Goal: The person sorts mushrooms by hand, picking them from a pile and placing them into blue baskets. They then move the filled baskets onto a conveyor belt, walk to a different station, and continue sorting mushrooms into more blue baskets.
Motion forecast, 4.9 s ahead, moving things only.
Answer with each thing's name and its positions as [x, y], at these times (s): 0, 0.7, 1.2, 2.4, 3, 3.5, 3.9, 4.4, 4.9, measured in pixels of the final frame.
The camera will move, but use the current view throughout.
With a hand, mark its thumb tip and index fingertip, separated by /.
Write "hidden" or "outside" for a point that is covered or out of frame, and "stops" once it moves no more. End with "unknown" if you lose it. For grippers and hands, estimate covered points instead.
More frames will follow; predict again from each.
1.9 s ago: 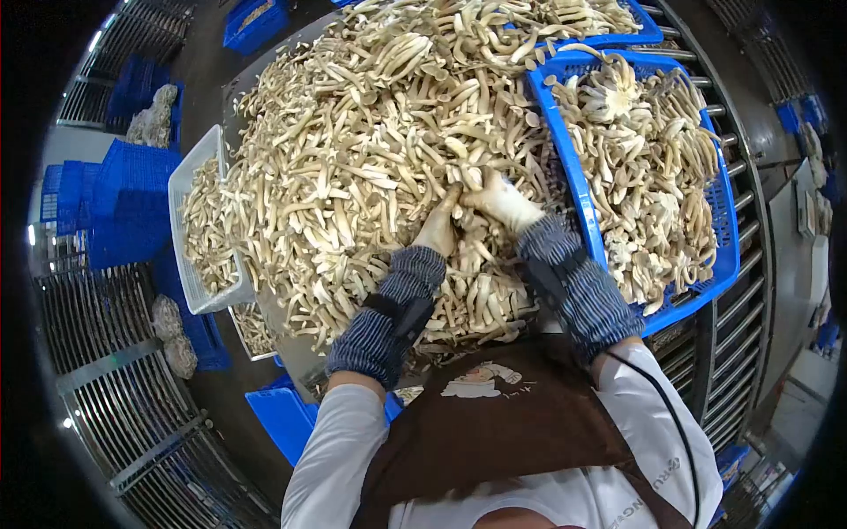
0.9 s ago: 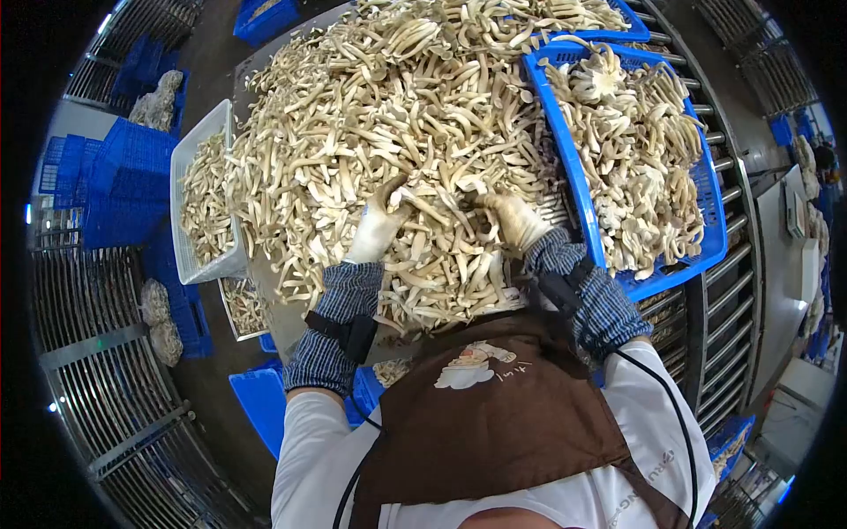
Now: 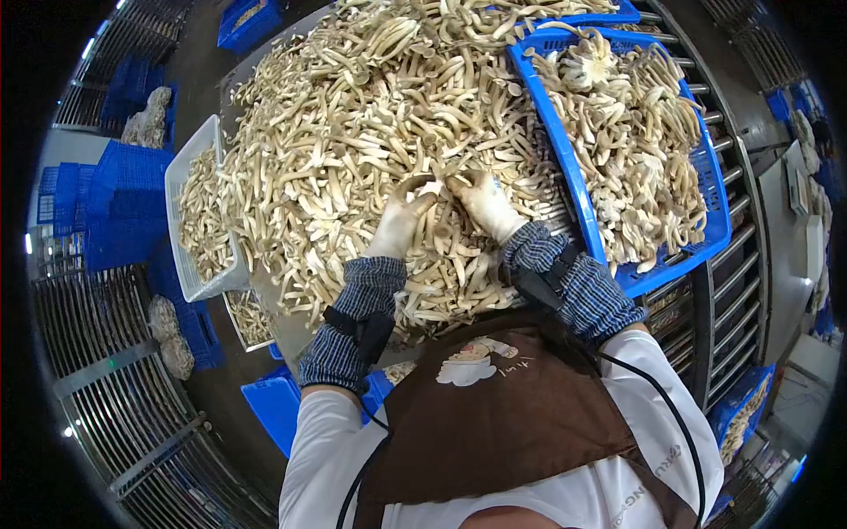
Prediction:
blue plastic basket of mushrooms: [741, 415] [741, 415] [741, 415] [741, 415] [741, 415] [763, 186] [747, 158] [753, 195] [755, 274]
left hand: [435, 196]/[424, 181] [458, 203]/[455, 174] [434, 96]/[421, 89] [428, 199]/[431, 189] [418, 180]/[411, 174] [402, 161]/[360, 165] [457, 148]/[437, 143] [464, 173]/[470, 160] [455, 109]/[434, 83]
right hand: [451, 182]/[461, 176] [469, 176]/[474, 157] [485, 114]/[489, 119] [445, 181]/[457, 174] [454, 188]/[470, 177] [737, 153]/[734, 160] [727, 179]/[726, 179] [742, 241]/[743, 235] [732, 317]/[738, 314]

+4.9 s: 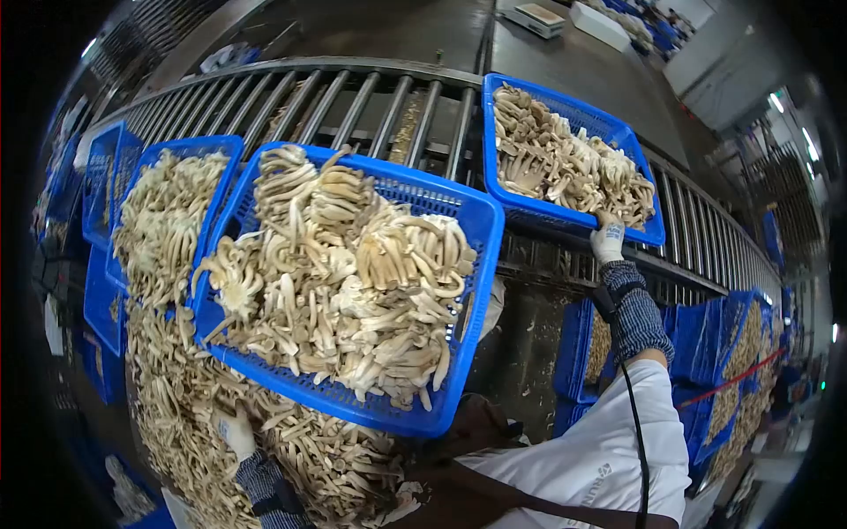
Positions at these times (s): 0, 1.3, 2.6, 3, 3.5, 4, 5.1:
blue plastic basket of mushrooms: [572, 160] [549, 242] [393, 299] stops
handful of beige mushrooms: hidden hidden [190, 430] [194, 473] [220, 498] [220, 498] [208, 486]
left hand: [234, 405]/[209, 403] [236, 420]/[228, 407] [210, 413]/[213, 402] [212, 447]/[222, 438] [228, 471]/[221, 463] [234, 458]/[215, 437] [200, 470]/[211, 473]
right hand: [593, 226]/[595, 215] [528, 289]/[538, 260] [217, 401]/[218, 381] [217, 439]/[225, 408] [242, 428]/[240, 403] [258, 417]/[264, 413] [222, 476]/[232, 481]

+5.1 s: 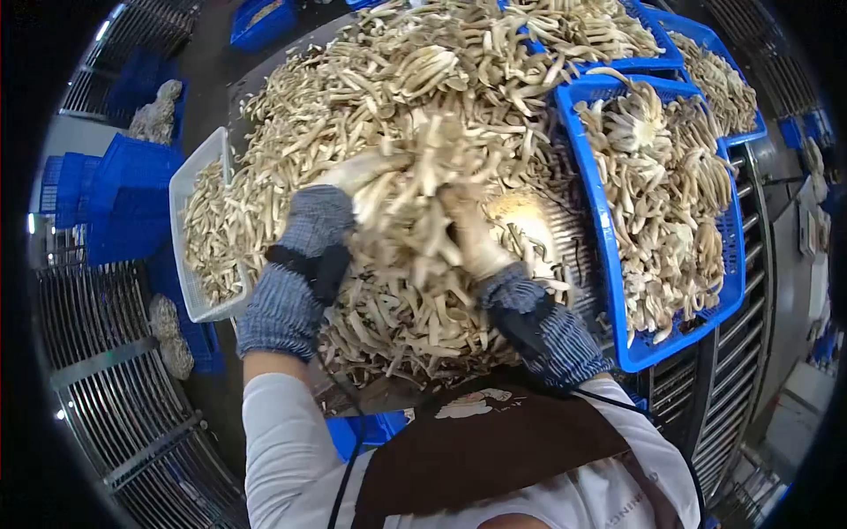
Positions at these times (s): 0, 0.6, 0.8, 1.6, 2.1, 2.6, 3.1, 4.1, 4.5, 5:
handful of beige mushrooms: [421, 179] [282, 192] [290, 191] hidden hidden hidden hidden hidden hidden hidden
left hand: [407, 153]/[412, 170] [250, 171]/[240, 161] [245, 164]/[224, 156] [258, 190]/[241, 179] [285, 238]/[259, 214] [307, 276]/[287, 248] [330, 230]/[294, 195] [437, 256]/[406, 230] [427, 251]/[425, 236] [431, 254]/[411, 219]
right hand: [446, 190]/[426, 205] [326, 182]/[345, 143] [354, 184]/[370, 150] [318, 180]/[328, 157] [334, 219]/[345, 203] [430, 76]/[406, 40] [432, 134]/[439, 81] [438, 222]/[464, 199] [441, 219]/[451, 201] [429, 247]/[441, 217]

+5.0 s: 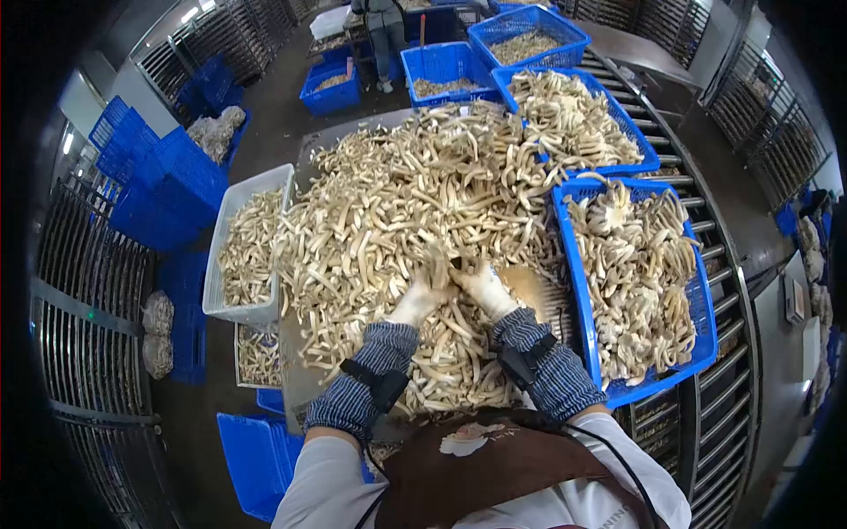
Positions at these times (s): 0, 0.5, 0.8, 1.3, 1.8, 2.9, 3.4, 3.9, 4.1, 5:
handful of beige mushrooms: hidden hidden hidden hidden hidden [458, 225] [452, 242] hidden hidden hidden
left hand: [448, 289]/[437, 264] [464, 287]/[455, 252] [456, 266]/[446, 256] [441, 244]/[436, 226] [456, 195]/[438, 195] [450, 222]/[456, 226] [435, 245]/[429, 244] [406, 228]/[388, 215] [398, 219]/[384, 218] [432, 238]/[426, 222]
right hand: [451, 272]/[461, 260] [461, 271]/[465, 265] [471, 260]/[475, 259] [468, 230]/[468, 227] [517, 247]/[519, 245] [467, 227]/[484, 225] [471, 258]/[485, 242] [503, 237]/[516, 228] [489, 233]/[497, 226] [447, 232]/[452, 212]

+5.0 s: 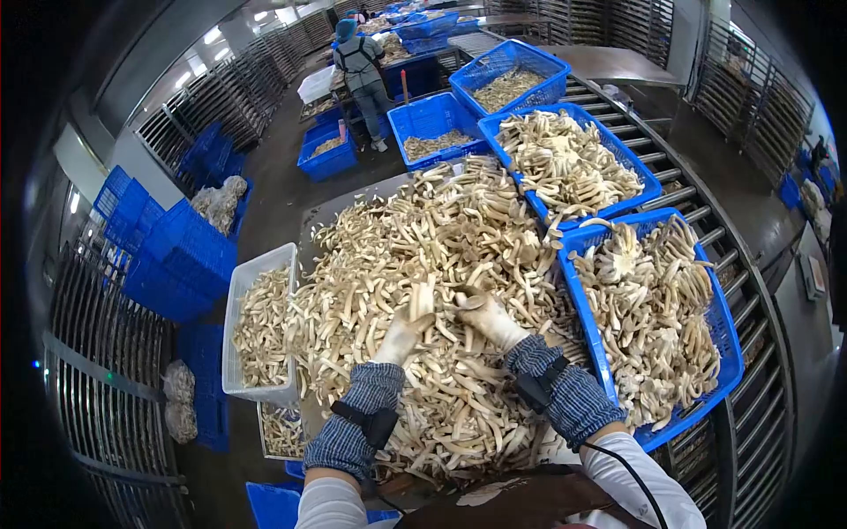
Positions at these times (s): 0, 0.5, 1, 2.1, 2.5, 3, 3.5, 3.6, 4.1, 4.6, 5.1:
left hand: [437, 324]/[430, 306] [385, 315]/[378, 311] [447, 333]/[438, 329] [414, 387]/[405, 374] [422, 384]/[411, 369] [432, 381]/[427, 363] [431, 393]/[420, 369] [426, 391]/[417, 370] [381, 377]/[371, 375] [472, 400]/[479, 399] [541, 432]/[538, 420]
right hand: [451, 317]/[454, 293] [426, 330]/[432, 310] [498, 305]/[504, 303] [454, 371]/[459, 355] [442, 388]/[450, 370] [445, 364]/[442, 359] [431, 364]/[435, 352] [429, 359]/[430, 350] [418, 342]/[429, 317] [473, 427]/[483, 411] [619, 463]/[621, 458]

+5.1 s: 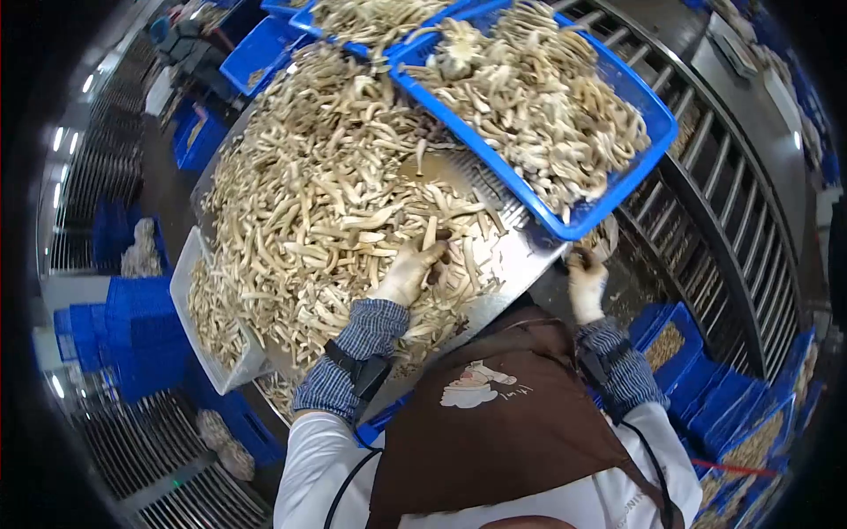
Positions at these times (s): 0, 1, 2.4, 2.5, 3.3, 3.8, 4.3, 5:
cluster of long-stemmed mushrooms: hidden hidden [238, 202] [254, 224] hidden hidden hidden hidden
left hand: [444, 245]/[441, 236] [425, 422]/[426, 430] [269, 270]/[243, 259] [271, 237]/[247, 232] [299, 276]/[294, 264] [291, 268]/[297, 257] [316, 264]/[311, 249] [295, 249]/[295, 240]
right hand: [573, 254]/[573, 247] [332, 168]/[344, 169] [229, 182]/[231, 186] [243, 195]/[246, 199] [290, 250]/[295, 238] [331, 251]/[328, 244] [323, 241]/[328, 234] [306, 228]/[318, 229]

